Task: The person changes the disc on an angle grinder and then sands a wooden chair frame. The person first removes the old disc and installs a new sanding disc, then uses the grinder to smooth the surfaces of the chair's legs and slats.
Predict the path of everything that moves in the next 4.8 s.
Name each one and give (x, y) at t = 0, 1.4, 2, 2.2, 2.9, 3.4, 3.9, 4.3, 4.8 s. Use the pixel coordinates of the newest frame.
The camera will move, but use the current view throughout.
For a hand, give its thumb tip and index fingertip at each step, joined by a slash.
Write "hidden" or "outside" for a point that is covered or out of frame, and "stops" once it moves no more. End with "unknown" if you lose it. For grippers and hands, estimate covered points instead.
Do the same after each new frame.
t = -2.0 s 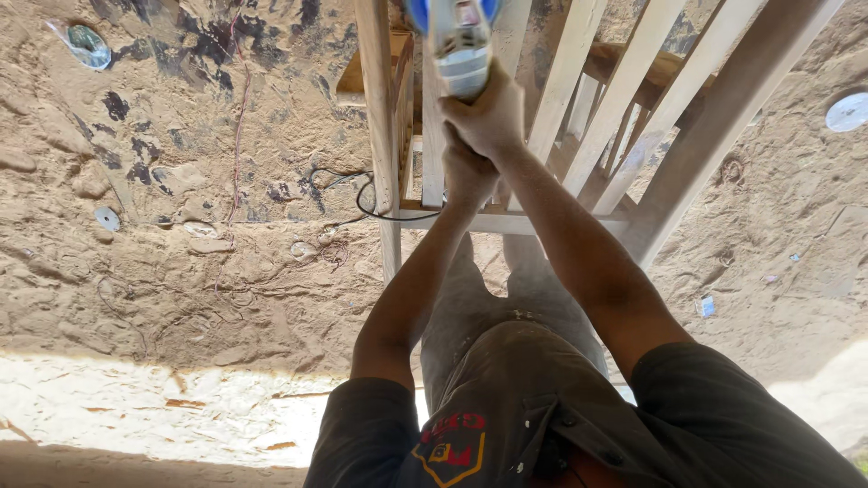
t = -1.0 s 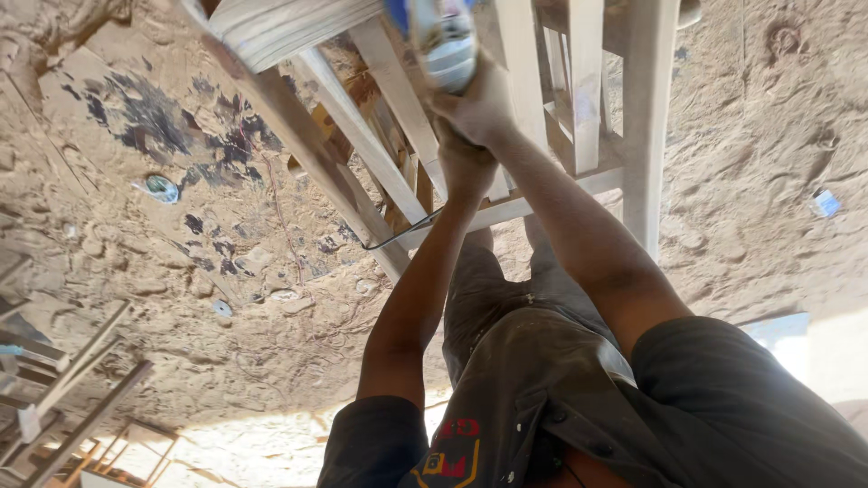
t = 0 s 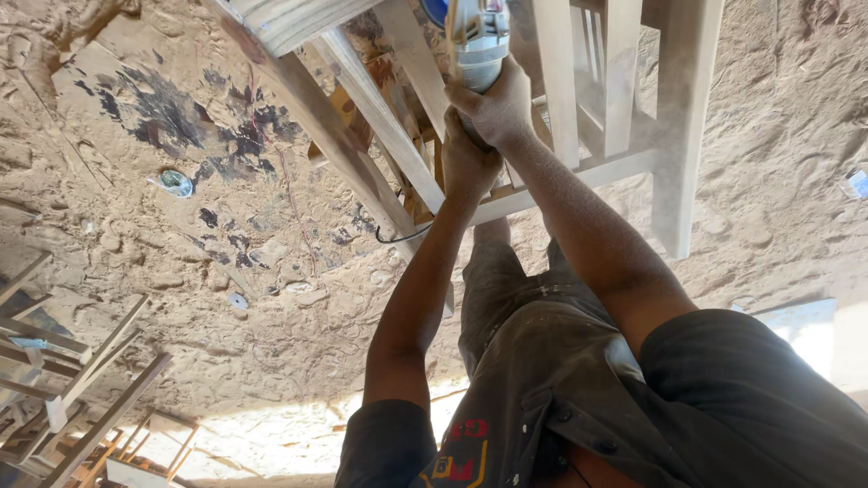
angle grinder with blue sanding disc: (477, 52) outside outside outside (666, 23) (648, 141) outside (650, 133) (649, 220)
left hand: (499, 135)/(457, 101) (639, 70)/(617, 27) (644, 32)/outside (669, 11)/outside (613, 128)/(593, 75) (565, 197)/(572, 151) (585, 92)/(571, 47) (582, 201)/(581, 165) (586, 271)/(589, 240)
right hand: (451, 88)/(468, 61) outside outside outside (615, 49)/(632, 38) (607, 147)/(612, 140) (600, 7)/(613, 2) (610, 147)/(618, 141) (618, 230)/(620, 224)

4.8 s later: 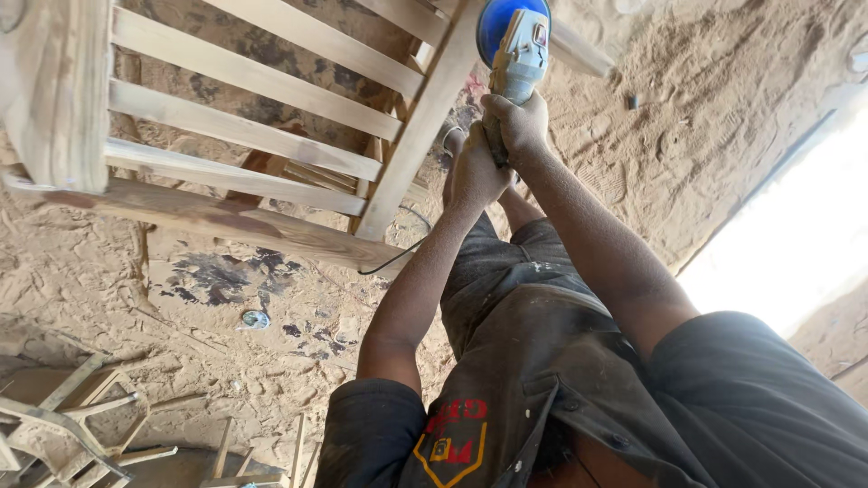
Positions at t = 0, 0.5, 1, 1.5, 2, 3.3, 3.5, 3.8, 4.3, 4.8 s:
angle grinder with blue sanding disc: (517, 65) (589, 112) (619, 84) outside outside (593, 105) (633, 133) (575, 73) outside (487, 47)
left hand: (510, 162)/(485, 132) (562, 199)/(540, 159) (595, 188)/(563, 145) outside (463, 26)/(461, 36) (587, 203)/(572, 190) (605, 218)/(588, 197) (569, 173)/(539, 139) outside (512, 130)/(479, 106)
right hand: (489, 101)/(497, 93) (558, 141)/(564, 136) (594, 116)/(586, 111) outside outside (565, 132)/(568, 134) (603, 148)/(605, 150) (543, 108)/(554, 90) outside (464, 92)/(486, 68)

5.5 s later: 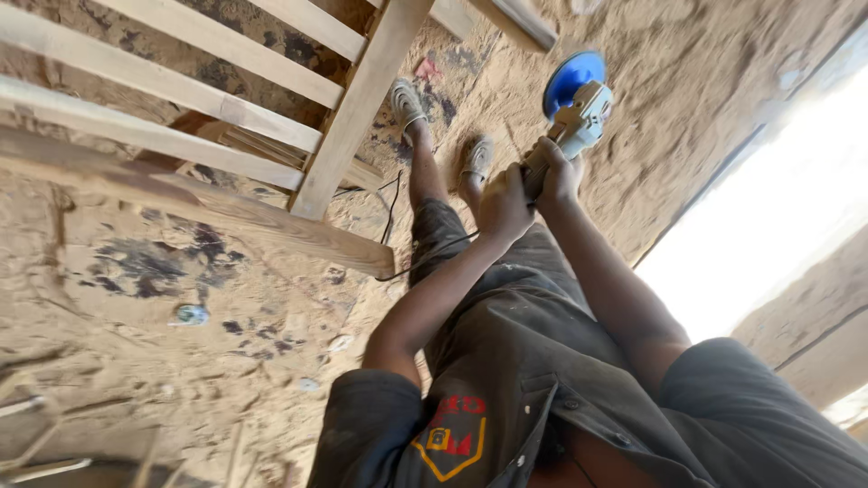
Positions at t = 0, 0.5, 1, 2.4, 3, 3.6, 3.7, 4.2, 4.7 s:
angle grinder with blue sanding disc: (576, 125) outside outside outside (30, 118) (120, 144) (159, 151) (296, 197) (400, 232)
black power cord: (423, 263) (409, 224) (406, 214) (315, 148) (330, 139) (385, 126) (403, 130) (485, 171) (512, 195)
left hand: (535, 196)/(517, 167) (369, 286)/(369, 286) (420, 290)/(425, 290) (409, 234)/(402, 232) (422, 237)/(409, 234) (468, 208)/(462, 213) (487, 212)/(481, 217) (559, 226)/(554, 231) (578, 236)/(574, 240)
right hand: (544, 143)/(547, 136) (462, 6)/(449, 3) outside outside (75, 132)/(16, 113) (153, 150)/(120, 137) (191, 156)/(160, 142) (321, 198)/(297, 187) (423, 225)/(395, 219)

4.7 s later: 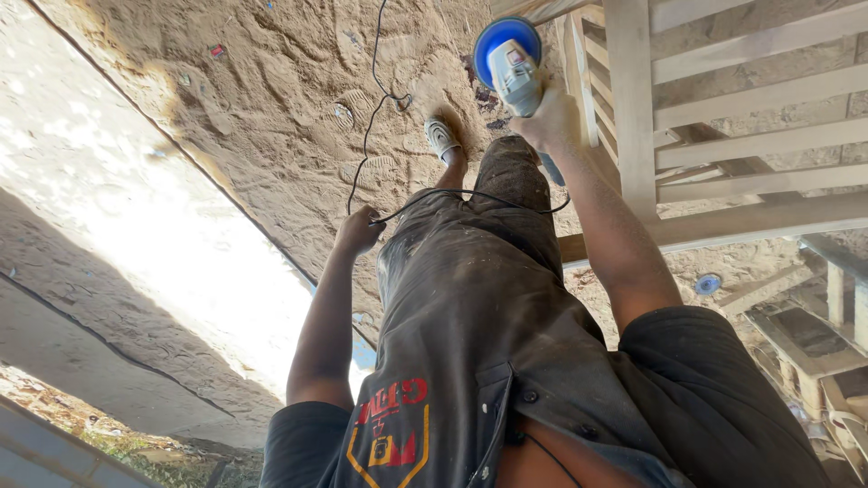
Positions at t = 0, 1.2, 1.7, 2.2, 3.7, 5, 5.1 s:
angle grinder with blue sanding disc: (521, 89) outside outside (760, 25) (695, 103) (674, 55) (672, 54)
black power cord: (454, 191) (557, 170) (692, 133) (536, 176) (517, 209) (542, 190) (541, 190)
left hand: (384, 225)/(375, 216) (462, 188)/(449, 173) (567, 173)/(559, 154) (446, 196)/(438, 182) (428, 214)/(425, 197) (467, 197)/(459, 183) (465, 197)/(458, 183)
right hand: (515, 123)/(533, 93) (689, 20)/outside outside (733, 34)/(769, 3) (671, 117)/(702, 105) (662, 85)/(702, 63) (661, 83)/(702, 60)

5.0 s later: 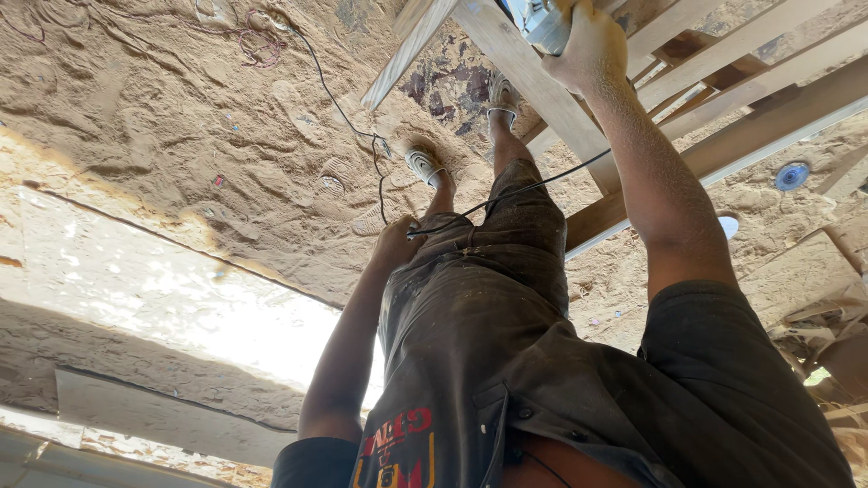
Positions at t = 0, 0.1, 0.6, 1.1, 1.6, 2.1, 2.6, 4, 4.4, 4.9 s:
angle grinder with blue sanding disc: (548, 24) (546, 24) (584, 33) (575, 22) outside outside outside (590, 57) (574, 67) (667, 28)
black power cord: (495, 199) (494, 199) (505, 197) (500, 199) (519, 171) (542, 135) (523, 166) (532, 195) (521, 198) (550, 183)
left hand: (426, 239)/(416, 226) (424, 239)/(415, 227) (433, 235)/(424, 222) (427, 233)/(418, 222) (435, 216)/(425, 203) (445, 206)/(430, 187) (434, 210)/(423, 194) (465, 219)/(448, 201) (455, 222)/(441, 205) (475, 210)/(464, 193)
right hand: (552, 57)/(580, 17) (550, 56)/(578, 14) (584, 61)/(613, 19) (571, 59)/(600, 16) outside outside outside (598, 89)/(623, 54) (583, 103)/(607, 73) (654, 67)/(688, 31)

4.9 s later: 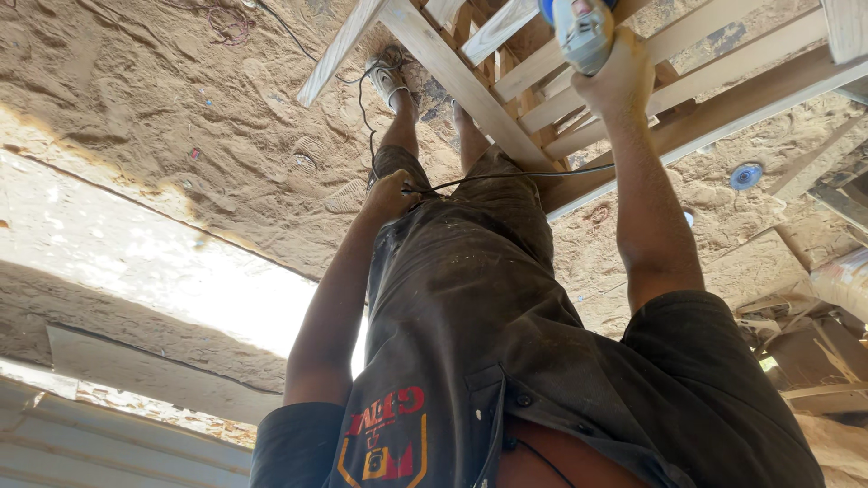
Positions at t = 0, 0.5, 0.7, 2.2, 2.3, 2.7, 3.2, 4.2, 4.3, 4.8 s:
angle grinder with blue sanding disc: (587, 41) (522, 70) (549, 52) (637, 52) (636, 46) (633, 22) (622, 29) (518, 90) (504, 103) (521, 104)
black power cord: (488, 176) (472, 188) (474, 182) (490, 150) (494, 153) (487, 165) (482, 175) (413, 179) (405, 186) (354, 150)
left hand: (418, 199)/(409, 182) (404, 202)/(393, 189) (406, 200)/(396, 184) (403, 187)/(392, 172) (407, 185)/(396, 169) (400, 185)/(390, 170) (408, 186)/(398, 171) (337, 180)/(330, 166) (331, 185)/(324, 172) (255, 163)/(247, 145)
right hand: (576, 76)/(605, 44) (526, 101)/(548, 75) (543, 90)/(570, 60) outside unknown

